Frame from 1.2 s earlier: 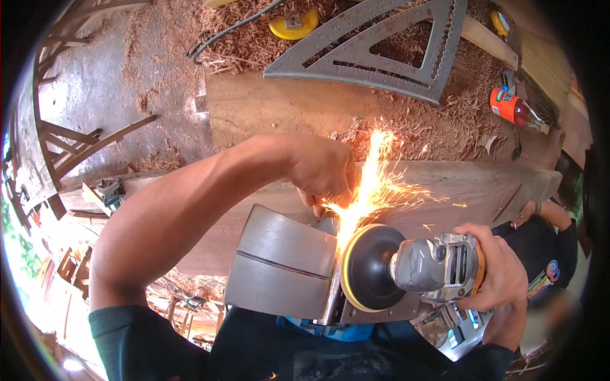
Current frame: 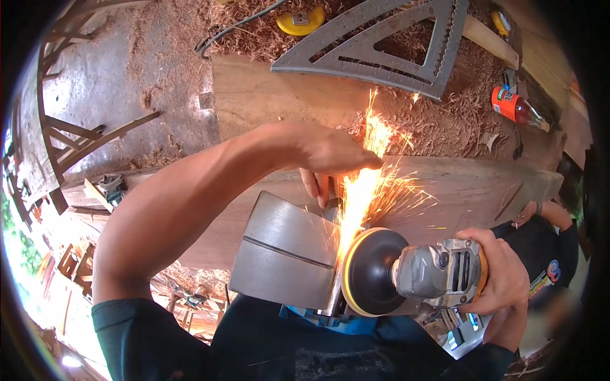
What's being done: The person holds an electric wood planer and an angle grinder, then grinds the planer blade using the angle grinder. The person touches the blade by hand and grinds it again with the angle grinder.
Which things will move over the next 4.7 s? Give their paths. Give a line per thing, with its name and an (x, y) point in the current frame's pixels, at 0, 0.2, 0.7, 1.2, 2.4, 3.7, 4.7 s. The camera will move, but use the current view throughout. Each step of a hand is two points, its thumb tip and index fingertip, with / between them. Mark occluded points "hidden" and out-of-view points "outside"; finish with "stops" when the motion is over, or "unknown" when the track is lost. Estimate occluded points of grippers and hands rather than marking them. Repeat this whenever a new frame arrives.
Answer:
angle grinder with yellow-rimmed disc: (420, 272) (421, 276) (419, 284) (417, 291) (413, 306) (428, 240) (427, 236)
left hand: (389, 157)/(355, 161) (388, 164)/(352, 169) (386, 164)/(348, 175) (384, 175)/(343, 193) (382, 173)/(350, 185) (377, 159)/(347, 197) (383, 152)/(353, 170)
right hand: (453, 302)/(463, 235) (454, 305)/(463, 238) (451, 312)/(462, 247) (449, 324)/(462, 257) (441, 334)/(460, 271) (457, 275)/(463, 207) (461, 270)/(462, 205)

